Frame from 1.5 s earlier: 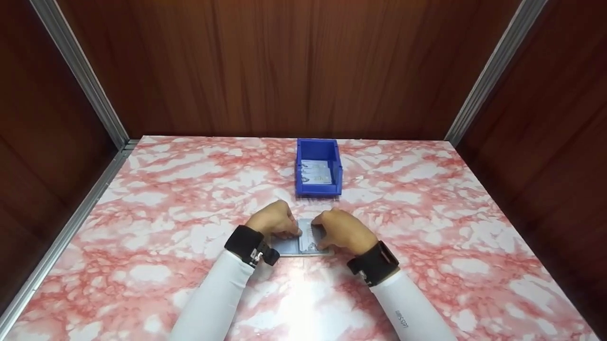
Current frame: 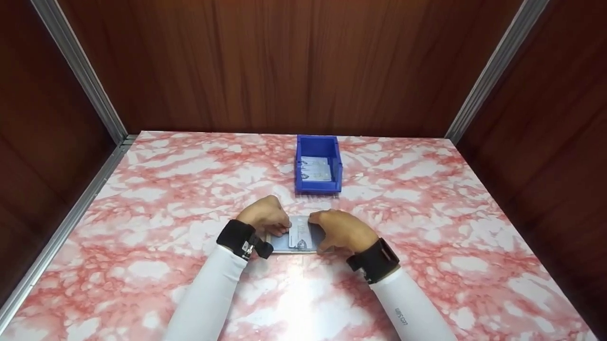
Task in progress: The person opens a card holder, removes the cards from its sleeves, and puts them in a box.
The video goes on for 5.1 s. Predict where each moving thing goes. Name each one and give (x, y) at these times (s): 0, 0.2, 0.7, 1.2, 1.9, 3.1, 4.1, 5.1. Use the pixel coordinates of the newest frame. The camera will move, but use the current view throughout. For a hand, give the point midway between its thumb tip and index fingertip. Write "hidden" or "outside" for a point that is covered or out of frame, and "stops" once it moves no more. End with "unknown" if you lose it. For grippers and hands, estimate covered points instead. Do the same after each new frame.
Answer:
pale printed card: (300, 232) (300, 232) (299, 233) (298, 232) (297, 230) (289, 231) (289, 200) (325, 155)
left hand: (293, 223) (293, 223) (299, 224) (297, 222) (302, 223) (292, 221) (291, 195) (323, 145)

